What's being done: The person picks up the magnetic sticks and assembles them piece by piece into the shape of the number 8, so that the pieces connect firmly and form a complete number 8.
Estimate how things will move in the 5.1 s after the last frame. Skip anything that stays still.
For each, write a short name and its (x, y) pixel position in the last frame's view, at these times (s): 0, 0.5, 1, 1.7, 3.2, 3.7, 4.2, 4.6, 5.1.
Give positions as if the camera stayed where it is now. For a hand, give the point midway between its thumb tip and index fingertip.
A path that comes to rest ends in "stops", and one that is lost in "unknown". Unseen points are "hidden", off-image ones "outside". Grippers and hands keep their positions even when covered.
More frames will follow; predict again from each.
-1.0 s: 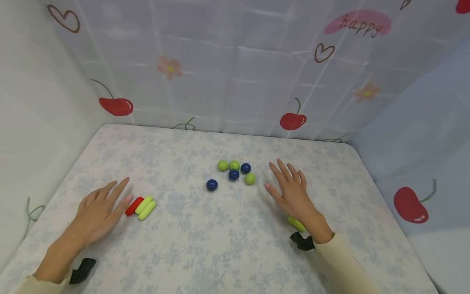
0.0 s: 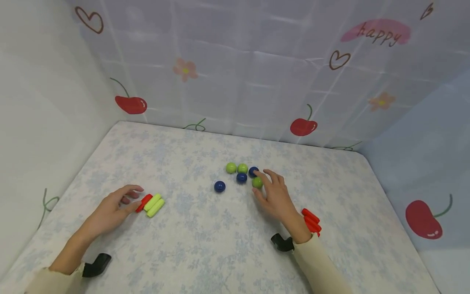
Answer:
red magnetic stick: (144, 203) (145, 201) (145, 201) (140, 198) (216, 197) (227, 198) (230, 201) stops
green magnetic ball: (257, 183) (257, 183) (257, 183) (256, 187) (246, 199) stops
left hand: (145, 196) (148, 198) (148, 201) (142, 200) (219, 199) (231, 201) (232, 202) (225, 197) (222, 183)
right hand: (256, 181) (256, 182) (256, 181) (253, 185) (245, 200) stops

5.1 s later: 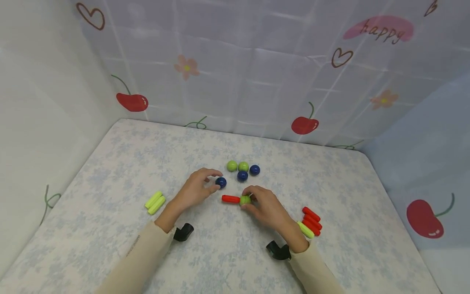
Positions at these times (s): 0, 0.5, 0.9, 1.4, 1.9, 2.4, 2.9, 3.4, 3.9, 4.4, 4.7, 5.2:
blue magnetic ball: (221, 183) (217, 186) (213, 187) (215, 193) stops
yellow-green magnetic stick: (156, 205) (156, 205) (156, 205) (156, 205) (156, 205) (156, 205) (157, 205) (157, 205) (157, 204) (162, 207) (164, 208) (170, 207)
left hand: (223, 181) (224, 186) (219, 188) (220, 194) (222, 195) (222, 196) (209, 194) (177, 200) (166, 204) (168, 208) (170, 209) (177, 208)

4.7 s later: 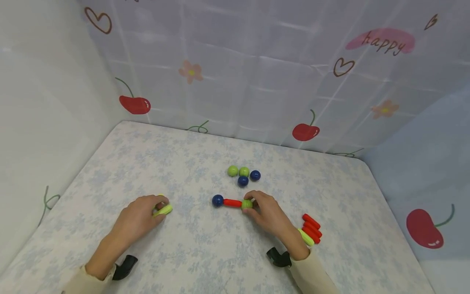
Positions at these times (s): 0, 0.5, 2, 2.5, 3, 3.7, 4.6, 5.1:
yellow-green magnetic stick: (164, 211) (171, 211) (209, 214) (214, 215) stops
blue magnetic ball: (243, 181) (243, 181) (243, 181) (243, 181) (243, 181) (243, 181) (245, 184) (243, 196)
left hand: (170, 212) (177, 211) (212, 209) (219, 204) stops
right hand: (245, 205) (245, 205) (245, 206) (246, 205) (246, 203) (244, 182) (244, 184) (241, 197)

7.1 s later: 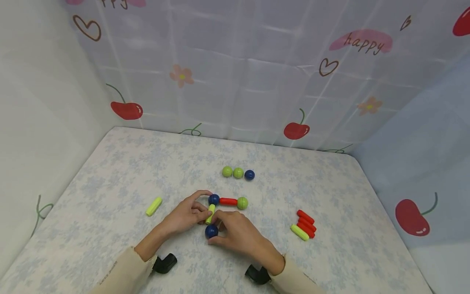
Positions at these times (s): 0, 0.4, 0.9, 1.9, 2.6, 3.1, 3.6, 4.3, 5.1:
yellow-green magnetic stick: (300, 232) (300, 232) (300, 232) hidden (299, 231) (299, 231) (292, 229) (259, 221) (228, 227)
left hand: (214, 203) (214, 203) (214, 203) (215, 204) (213, 214) stops
right hand: (212, 235) (211, 234) (217, 226) (280, 220) (296, 232) (295, 231) (287, 229) (256, 223) (222, 229)

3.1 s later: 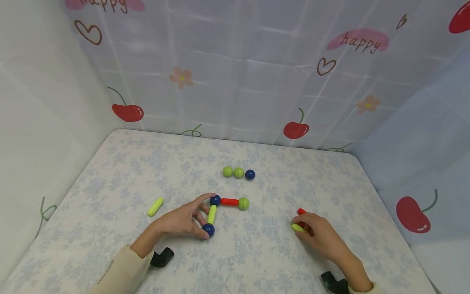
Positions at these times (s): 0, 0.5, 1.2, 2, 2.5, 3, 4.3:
yellow-green magnetic stick: (300, 229) (292, 227) (260, 220) (229, 226) (226, 229) stops
left hand: (214, 213) (214, 213) (216, 212) (215, 212) (216, 211) (216, 212) (218, 231)
right hand: (295, 229) (287, 228) (257, 222) (223, 228) (221, 229) (221, 230) (230, 216)

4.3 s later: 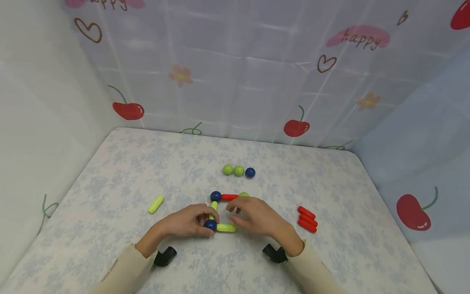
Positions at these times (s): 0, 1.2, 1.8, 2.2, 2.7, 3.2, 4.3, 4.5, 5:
blue magnetic ball: (250, 172) (252, 174) (256, 178) (262, 185) (255, 211) (245, 225) stops
right hand: (230, 214) (251, 174) (254, 179) (261, 187) (252, 212) (244, 228) (246, 224) (253, 217) (294, 203)

